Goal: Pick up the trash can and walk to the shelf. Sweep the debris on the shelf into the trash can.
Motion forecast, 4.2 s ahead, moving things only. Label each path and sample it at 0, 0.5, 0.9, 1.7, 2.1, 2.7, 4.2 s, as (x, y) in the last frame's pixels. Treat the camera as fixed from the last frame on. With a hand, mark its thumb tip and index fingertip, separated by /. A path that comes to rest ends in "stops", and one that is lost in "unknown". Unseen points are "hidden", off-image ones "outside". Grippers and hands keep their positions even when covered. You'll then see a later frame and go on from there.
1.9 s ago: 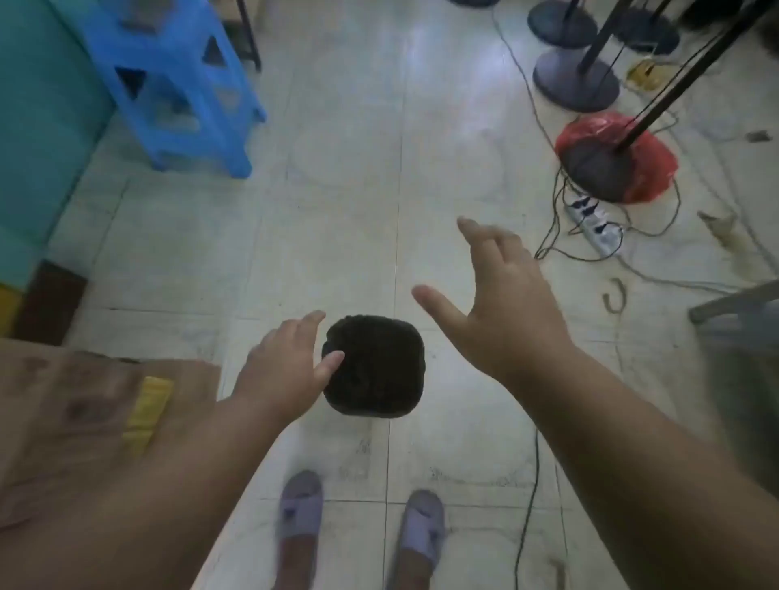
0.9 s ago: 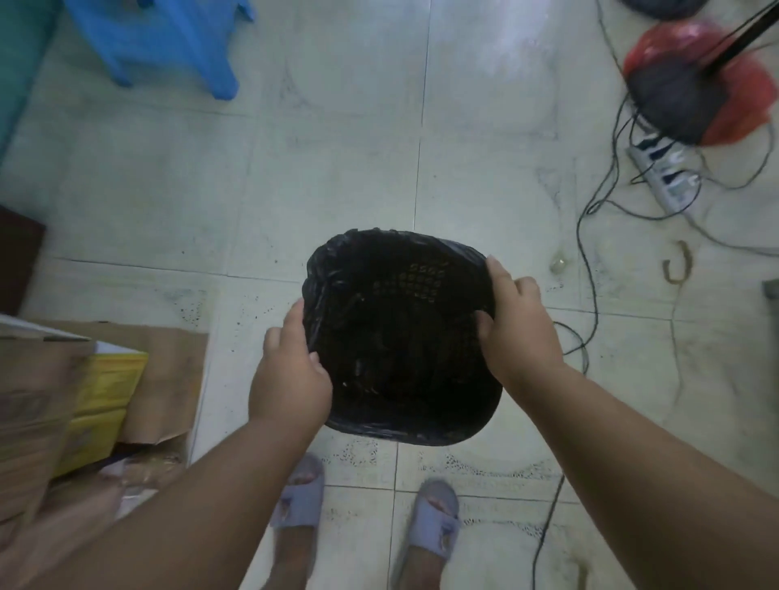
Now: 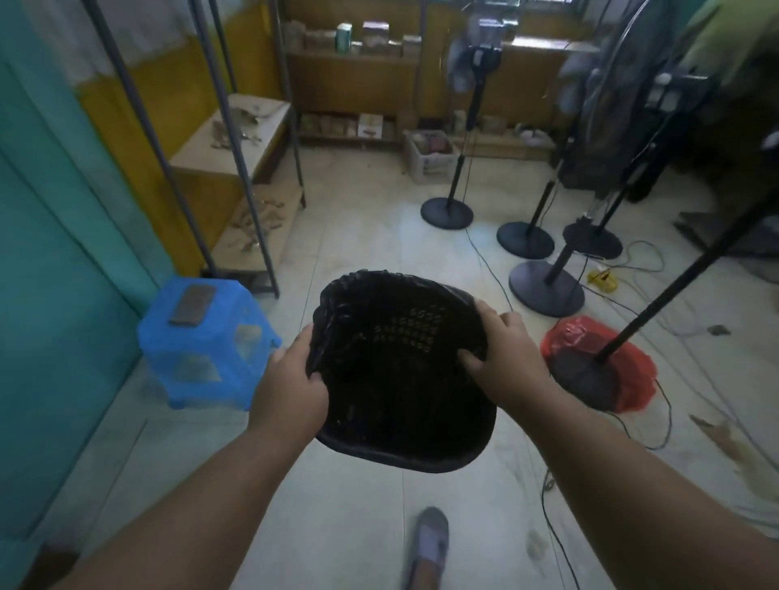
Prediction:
white trash can with black liner: (403, 370) (374, 171) (376, 94) (321, 50) (289, 47) (284, 55) (260, 34)
left hand: (309, 377)/(319, 316) (320, 188)/(312, 157) (333, 108)/(328, 85) (295, 60)/(281, 45) (272, 54)/(256, 41) (286, 54)/(269, 40) (257, 27)/(237, 15)
right hand: (459, 349)/(475, 295) (405, 163)/(407, 131) (400, 94)/(404, 65) (325, 43)/(315, 24) (289, 38)/(276, 23) (268, 7)/(253, 5) outside

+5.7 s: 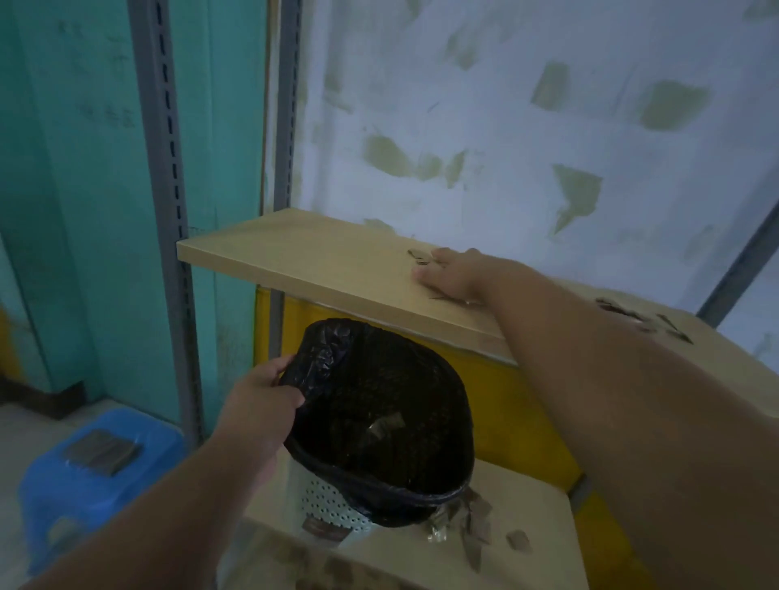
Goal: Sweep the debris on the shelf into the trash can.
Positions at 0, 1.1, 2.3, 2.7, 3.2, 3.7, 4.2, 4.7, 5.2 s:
white trash can with black liner: (377, 426) (330, 479) (364, 407) (369, 405) (361, 421) (331, 452) (339, 452) (392, 501) (507, 500)
handful of torn cardboard scraps: (453, 285) (340, 456) hidden hidden hidden hidden hidden hidden hidden
small cardboard scraps: hidden (392, 270) (408, 279) (393, 275) (394, 265) hidden hidden hidden hidden
left hand: (296, 403)/(310, 358) (271, 431)/(292, 384) (287, 385)/(294, 341) (295, 382)/(300, 341) (285, 387)/(297, 345) (251, 410)/(272, 363) (260, 415)/(271, 366) (316, 456)/(331, 400) (422, 471)/(421, 417)
right hand: (413, 268)/(435, 252) (304, 391)/(304, 400) (386, 259)/(398, 249) (379, 269)/(397, 270) (390, 256)/(397, 254) (314, 330)/(313, 333) (386, 269)/(396, 270) (395, 435)/(386, 400) (582, 307)/(599, 277)

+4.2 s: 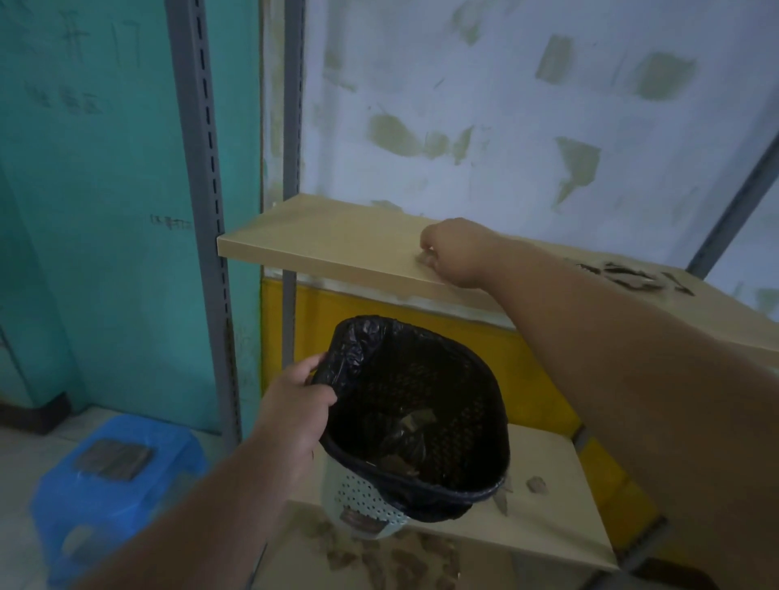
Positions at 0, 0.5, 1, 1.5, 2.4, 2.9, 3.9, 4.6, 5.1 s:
white trash can with black liner: (410, 423) (466, 460) (561, 447) (579, 438) (578, 428) (569, 455) (579, 419) stops
handful of torn cardboard scraps: (627, 276) (627, 276) (627, 276) (587, 269) (672, 233) (568, 453) hidden hidden hidden
bent cardboard scrap: hidden hidden hidden hidden (616, 272) (616, 272) hidden hidden (640, 272)
left hand: (332, 398)/(330, 352) (392, 429)/(392, 378) (488, 431)/(477, 384) (512, 429)/(503, 381) (512, 416)/(495, 368) (505, 437)/(487, 391) (506, 406)/(507, 359) (504, 411)/(493, 362) (510, 408)/(490, 359)
right hand: (429, 249)/(436, 250) (469, 402)/(451, 372) (616, 271)/(621, 242) (577, 280)/(566, 259) (659, 208)/(667, 204) (545, 435)/(537, 431) (551, 263)/(553, 254) (566, 270)/(565, 258) (645, 266)/(646, 255)

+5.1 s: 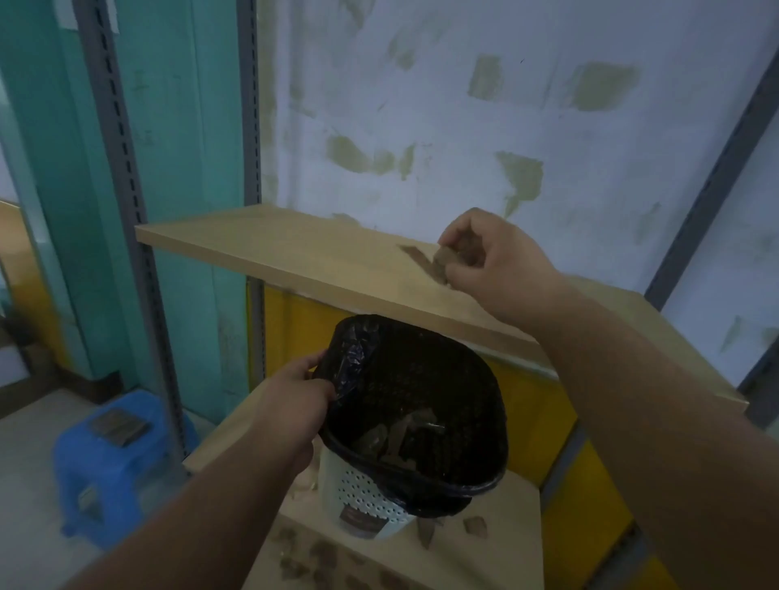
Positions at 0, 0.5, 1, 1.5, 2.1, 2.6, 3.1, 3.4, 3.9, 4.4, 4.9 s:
white trash can with black liner: (410, 422) (410, 426) (431, 425) (426, 434) (431, 439) (315, 455) (197, 493) (184, 522) (204, 517) stops
thin cardboard strip: (587, 310) (587, 310) (555, 293) hidden hidden hidden hidden hidden hidden hidden hidden
small cardboard piece: hidden (456, 285) (456, 285) (448, 274) (370, 342) (287, 416) hidden hidden hidden hidden hidden
small bunch of cardboard scraps: hidden hidden hidden hidden hidden hidden hidden (282, 433) (282, 433) (279, 439) (261, 419)
left hand: (332, 396)/(335, 349) (336, 398)/(337, 351) (354, 399)/(362, 352) (351, 406)/(360, 362) (353, 408)/(361, 364) (240, 436)/(256, 386) (128, 500)/(151, 451) (120, 534)/(146, 487) (141, 529)/(168, 491) (149, 520)/(176, 484) (152, 517)/(182, 483)
right hand: (440, 257)/(441, 246) (416, 349)/(403, 337) (545, 288)/(565, 285) (442, 271)/(446, 254) (467, 270)/(464, 278) (298, 388)/(295, 399) (224, 442)/(235, 431) (236, 471)/(248, 459) (278, 460)/(287, 438) (301, 448)/(292, 439) (288, 428)/(284, 423)

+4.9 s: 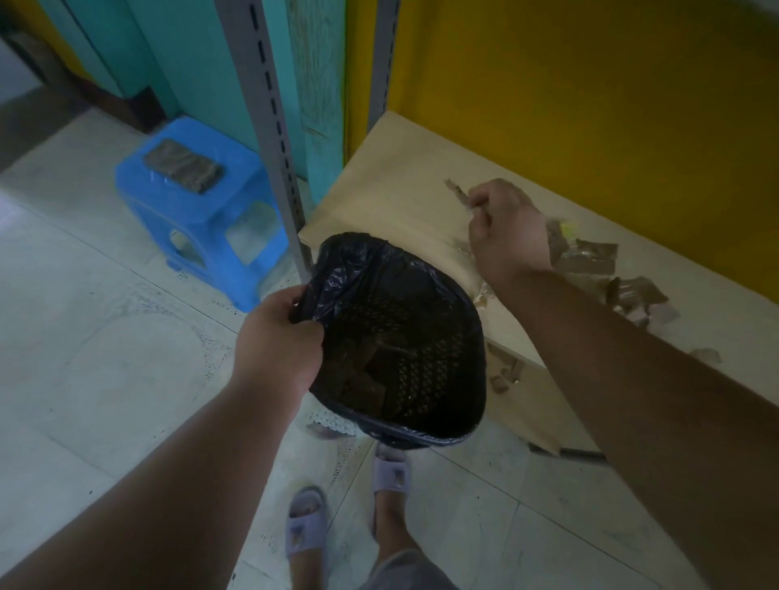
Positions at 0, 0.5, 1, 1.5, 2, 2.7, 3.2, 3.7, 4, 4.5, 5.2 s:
white trash can with black liner: (392, 341) (380, 389) (434, 404) (449, 395) (457, 396) (444, 419) (483, 437) (496, 439) (500, 445) (515, 495) (581, 486)
handful of brown cardboard scraps: (524, 241) (524, 241) (524, 241) (513, 234) (507, 236) (415, 424) hidden hidden hidden hidden hidden
cardboard scraps with shiny tape: (587, 258) (587, 258) (587, 258) (587, 258) (587, 258) (587, 258) (587, 258) (556, 300) (564, 345) hidden hidden
left hand: (311, 337)/(341, 289) (294, 398)/(319, 343) (367, 423)/(382, 373) (386, 419)/(397, 368) (394, 419)/(404, 372) (382, 440)/(383, 391) (417, 468)/(419, 407) (433, 465)/(428, 406) (429, 470)/(438, 414) (451, 527)/(447, 453) (530, 521)/(518, 457)
right hand: (487, 211)/(475, 200) (464, 323)/(465, 302) (458, 305)/(491, 242) (451, 277)/(463, 227) (487, 248)/(493, 226) (417, 435)/(417, 391) (516, 332)/(523, 294) (560, 296)/(550, 282) (541, 340)/(539, 316) (524, 452)/(506, 434) (589, 351)/(611, 281)

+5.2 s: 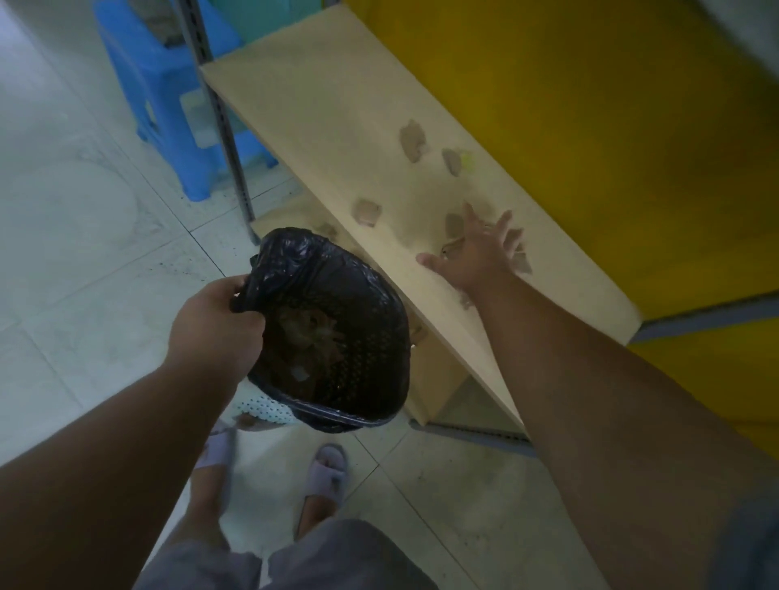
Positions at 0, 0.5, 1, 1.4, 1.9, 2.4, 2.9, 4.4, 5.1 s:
white trash can with black liner: (324, 331) (331, 327) (297, 320) (270, 288) (278, 254) (273, 239) (285, 236) (268, 300) (372, 362)
pile of cardboard scraps: (484, 243) (436, 236) (287, 300) hidden hidden hidden hidden hidden hidden
small square cardboard piece: (366, 212) (366, 212) (366, 212) (366, 212) (350, 204) hidden hidden hidden hidden
brown and yellow cardboard scraps: (435, 150) (435, 150) (435, 150) (435, 150) (435, 150) (438, 151) (426, 164) hidden hidden
left hand: (249, 328)/(272, 279) (259, 323)/(279, 277) (225, 314)/(254, 271) (189, 275)/(228, 236) (202, 246)/(233, 209) (199, 230)/(225, 194) (215, 229)/(235, 192) (190, 286)/(226, 247) (302, 353)/(328, 315)
right hand: (418, 257)/(468, 206) (435, 243)/(438, 225) (288, 299)/(295, 273) (349, 216)/(357, 207) (339, 207)/(340, 204) (364, 159)/(393, 132) (379, 160)/(399, 138) (316, 259)/(338, 239) (446, 295)/(508, 269)

